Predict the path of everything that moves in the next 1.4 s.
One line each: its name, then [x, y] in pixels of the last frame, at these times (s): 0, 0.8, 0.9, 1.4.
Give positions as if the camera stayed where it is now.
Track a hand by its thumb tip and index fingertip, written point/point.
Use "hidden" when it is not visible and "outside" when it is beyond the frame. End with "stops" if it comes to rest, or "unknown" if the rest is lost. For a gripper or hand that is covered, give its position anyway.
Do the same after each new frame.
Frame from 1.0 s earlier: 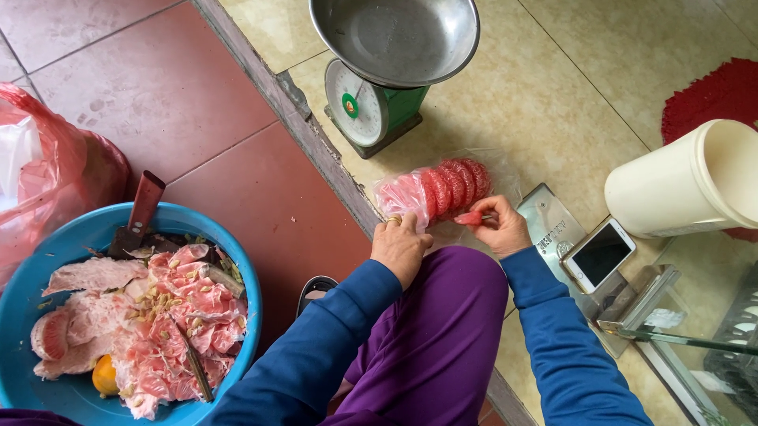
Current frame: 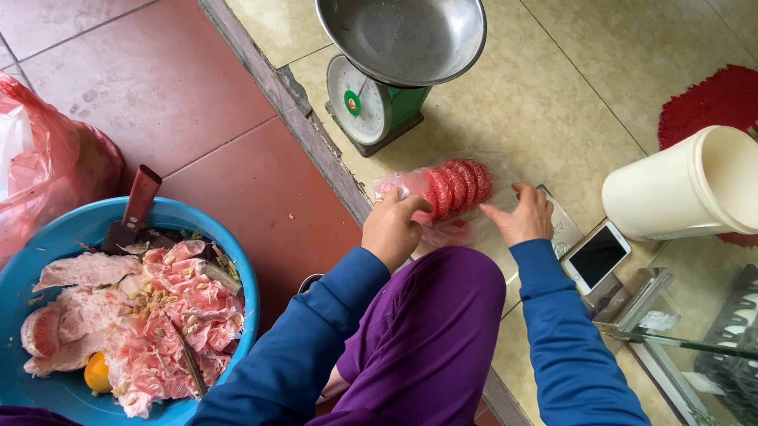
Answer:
left hand: [410, 224]/[428, 215] [411, 197]/[417, 177] [411, 197]/[417, 178] [414, 201]/[422, 184]
right hand: [484, 209]/[512, 191] [536, 165]/[535, 160] [545, 164]/[544, 159] [519, 187]/[526, 180]

